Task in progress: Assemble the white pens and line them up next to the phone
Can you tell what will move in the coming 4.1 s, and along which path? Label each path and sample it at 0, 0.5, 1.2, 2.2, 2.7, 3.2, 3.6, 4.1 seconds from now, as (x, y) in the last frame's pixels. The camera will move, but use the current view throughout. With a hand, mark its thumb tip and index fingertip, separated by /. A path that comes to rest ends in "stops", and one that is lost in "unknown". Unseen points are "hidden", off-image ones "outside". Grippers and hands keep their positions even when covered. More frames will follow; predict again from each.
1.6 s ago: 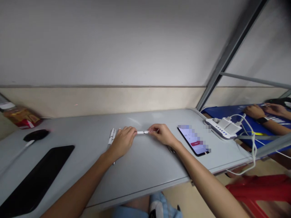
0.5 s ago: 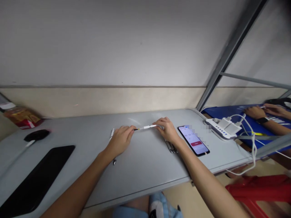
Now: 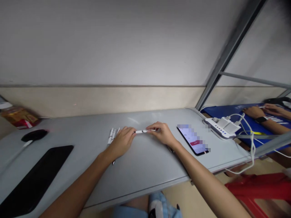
white pen with grey grip: (141, 131) (141, 131) (142, 132) (145, 126) (164, 127) (164, 127) (161, 132) (162, 139)
left hand: (136, 134)/(137, 136) (136, 134)/(137, 136) (136, 134)/(137, 137) (134, 132)/(137, 128) (121, 132)/(120, 132) (119, 134)/(118, 132) (125, 135)/(122, 134) (126, 135)/(123, 134)
right hand: (148, 131)/(146, 130) (150, 131)/(149, 133) (150, 131)/(149, 133) (155, 121)/(154, 125) (164, 115)/(164, 113) (163, 115)/(163, 113) (158, 120)/(156, 121) (155, 128)/(155, 124)

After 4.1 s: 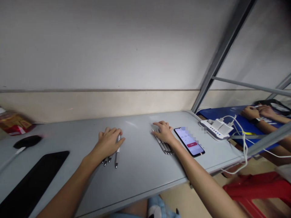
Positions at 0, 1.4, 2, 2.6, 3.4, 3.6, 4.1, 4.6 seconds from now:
white pen with grey grip: (118, 151) (138, 139) (139, 136) (138, 135) (139, 134) (139, 136) (141, 132) (139, 135)
left hand: (123, 138)/(121, 138) (139, 140)/(140, 141) (129, 138)/(131, 142) (132, 136)/(132, 140) (133, 137)/(133, 139) (133, 137)/(132, 141) (131, 136)/(136, 133) (133, 137)/(136, 136)
right hand: (153, 131)/(153, 126) (144, 136)/(143, 138) (146, 132)/(149, 141) (146, 134)/(145, 134) (147, 136)/(145, 133) (147, 136)/(145, 135) (154, 130)/(149, 129) (149, 133)/(145, 131)

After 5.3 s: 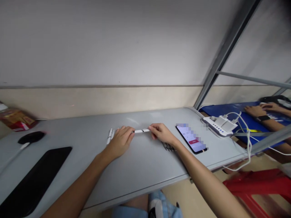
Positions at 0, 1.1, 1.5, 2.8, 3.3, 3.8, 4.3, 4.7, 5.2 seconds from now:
white pen with grey grip: (140, 131) (141, 132) (139, 132) (162, 126) stops
white pen with grey grip: (116, 134) (116, 134) (116, 134) (116, 134) (116, 144) (115, 143) (117, 143) (117, 137) (115, 133)
left hand: (135, 134)/(136, 135) (135, 135)/(137, 137) (135, 135)/(136, 137) (117, 133)/(117, 133) (120, 133)/(121, 133) (119, 135)/(119, 133) (119, 136)/(121, 132) (118, 132)/(119, 128) (117, 128)/(118, 123)
right hand: (149, 129)/(150, 136) (149, 129)/(150, 138) (148, 131)/(150, 137) (162, 115)/(161, 112) stops

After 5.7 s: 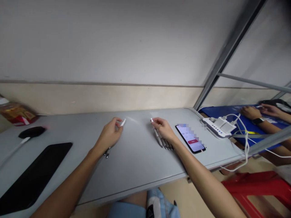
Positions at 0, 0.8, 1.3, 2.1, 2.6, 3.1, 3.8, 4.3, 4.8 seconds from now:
white pen with grey grip: (118, 130) (126, 130) (141, 134) (138, 130) (140, 128) (140, 129) (142, 126) (142, 128) (139, 131)
left hand: (122, 127)/(122, 122) (126, 131)/(129, 126) (140, 136)/(141, 133) (129, 133)/(133, 137) (135, 132)/(136, 134) (134, 132)/(134, 134) (133, 131)/(138, 128) (135, 132)/(137, 132) (134, 134)/(135, 135)
right hand: (153, 123)/(151, 122) (152, 128)/(151, 122) (147, 131)/(146, 133) (147, 129)/(147, 134) (148, 129)/(147, 127) (149, 131)/(147, 126) (156, 126)/(151, 124) (151, 129)/(146, 127) (147, 130)/(147, 134)

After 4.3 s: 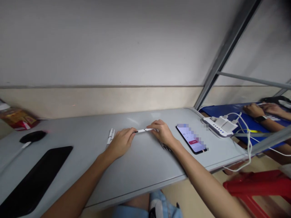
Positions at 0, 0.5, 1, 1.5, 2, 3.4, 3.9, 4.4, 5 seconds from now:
white pen with grey grip: (142, 130) (140, 132) (141, 133) (142, 133) (139, 132) (161, 125) (160, 127) (154, 133) (156, 139)
white pen with grey grip: (112, 136) (112, 136) (112, 136) (112, 136) (112, 136) (112, 136) (112, 136) (109, 145) (112, 145)
left hand: (135, 134)/(137, 134) (135, 136)/(135, 137) (135, 136)/(136, 138) (135, 136)/(137, 137) (134, 136)/(136, 137) (113, 130)/(112, 128) (112, 130)/(110, 128) (114, 132)/(112, 130) (116, 133)/(112, 135)
right hand: (151, 130)/(146, 129) (148, 131)/(147, 136) (148, 133)/(148, 132) (149, 130)/(151, 135) (148, 134)/(147, 131) (161, 117)/(160, 111) (160, 117)/(158, 113) (150, 124)/(148, 122) (151, 136)/(151, 129)

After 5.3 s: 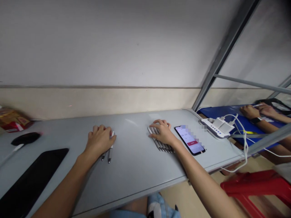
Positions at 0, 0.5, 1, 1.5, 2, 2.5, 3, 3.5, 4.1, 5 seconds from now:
white pen with grey grip: (111, 147) (113, 146) (126, 133) (140, 133) (141, 134) (139, 132) (139, 132) (139, 134) (140, 130) (139, 134)
left hand: (115, 135)/(111, 137) (118, 137)/(111, 142) (129, 133)/(127, 137) (135, 137)/(136, 136) (132, 136)/(134, 138) (132, 134)/(134, 135) (132, 135)/(133, 134) (134, 136)/(135, 137) (130, 134)/(134, 132) (133, 136)/(134, 137)
right hand: (150, 136)/(149, 129) (150, 138)/(151, 132) (148, 132)/(148, 126) (146, 129)/(148, 139) (147, 132)/(149, 138) (148, 131)/(147, 133) (147, 132)/(145, 130) (146, 135)/(145, 135) (153, 128)/(149, 128) (146, 132)/(143, 133)

